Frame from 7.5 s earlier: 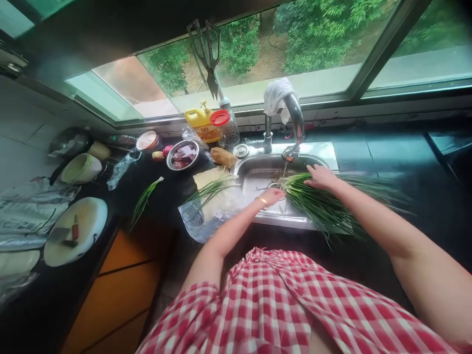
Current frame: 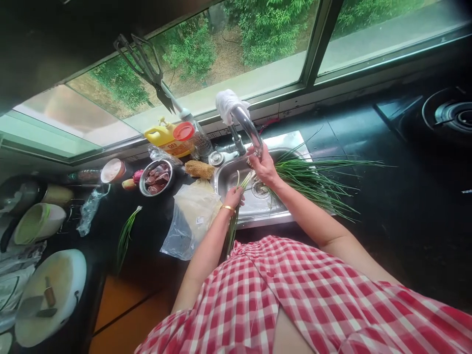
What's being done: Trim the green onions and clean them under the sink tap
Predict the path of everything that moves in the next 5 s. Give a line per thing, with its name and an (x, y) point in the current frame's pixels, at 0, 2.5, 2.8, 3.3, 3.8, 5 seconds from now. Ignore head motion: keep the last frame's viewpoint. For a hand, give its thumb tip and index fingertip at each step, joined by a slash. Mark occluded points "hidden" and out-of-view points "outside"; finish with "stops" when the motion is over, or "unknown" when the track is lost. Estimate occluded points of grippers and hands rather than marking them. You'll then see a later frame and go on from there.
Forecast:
right hand: (251, 156)/(252, 139) (250, 179)/(252, 182) (247, 183)/(249, 186) (246, 180)/(249, 186) (246, 179)/(246, 186) (254, 180)/(255, 184)

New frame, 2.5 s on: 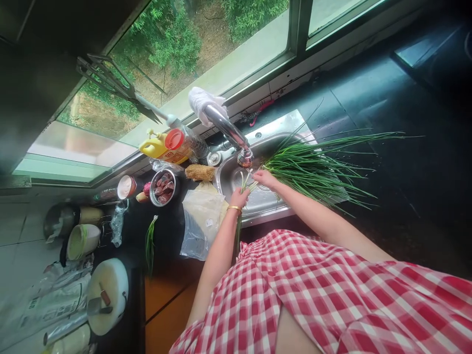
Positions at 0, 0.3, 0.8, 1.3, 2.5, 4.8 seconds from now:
small bunch of green onions: (240, 204) (244, 203) (247, 204) (243, 205) (244, 205) (251, 187)
left hand: (250, 188)/(247, 192) (250, 182)/(250, 188) (252, 183)/(253, 188) (244, 183)/(245, 187) (251, 184)/(250, 189) (257, 167)/(260, 172)
right hand: (251, 174)/(253, 177) (248, 179)/(251, 182) (247, 176)/(251, 181) (246, 175)/(248, 183) (255, 174)/(257, 178) (248, 159)/(245, 170)

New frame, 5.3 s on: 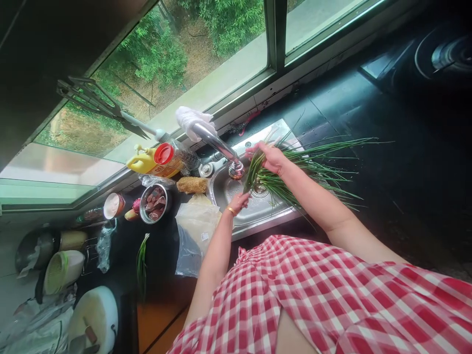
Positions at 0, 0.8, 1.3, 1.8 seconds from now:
small bunch of green onions: (254, 171) (250, 192) (256, 176) (253, 190)
left hand: (251, 193)/(250, 199) (247, 176)/(245, 174) (246, 195)/(247, 199) (256, 188)/(256, 174)
right hand: (255, 140)/(255, 148) (241, 174)/(242, 179) unknown

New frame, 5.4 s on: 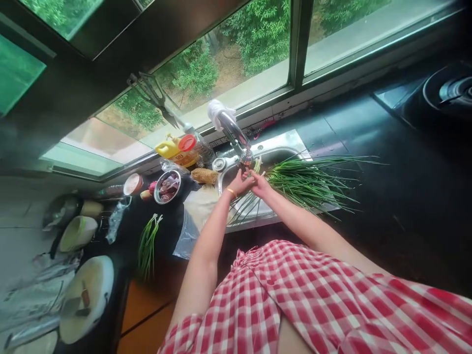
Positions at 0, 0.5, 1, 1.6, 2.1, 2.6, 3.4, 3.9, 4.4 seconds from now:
handful of green onions: (247, 194) (249, 203) (251, 206) (251, 205) (252, 204) (250, 206) (249, 204) (251, 202) (246, 207)
right hand: (248, 172)/(249, 172) (250, 188)/(250, 189) (255, 190)/(257, 188) (253, 188)/(256, 188) (256, 184)/(257, 186) (254, 182)/(256, 185) (252, 182)/(252, 183) (258, 180)/(258, 181) (250, 178)/(247, 185)

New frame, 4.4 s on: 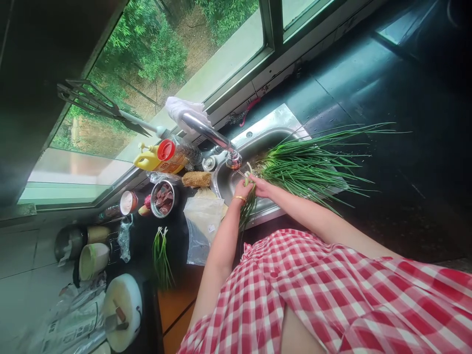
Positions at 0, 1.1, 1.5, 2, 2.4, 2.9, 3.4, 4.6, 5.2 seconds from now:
right hand: (245, 173)/(244, 180) (249, 181)/(248, 179) (248, 185)/(248, 183) (247, 179)/(251, 181) (248, 174)/(252, 177) (251, 172)/(252, 177) (247, 176)/(248, 179) stops

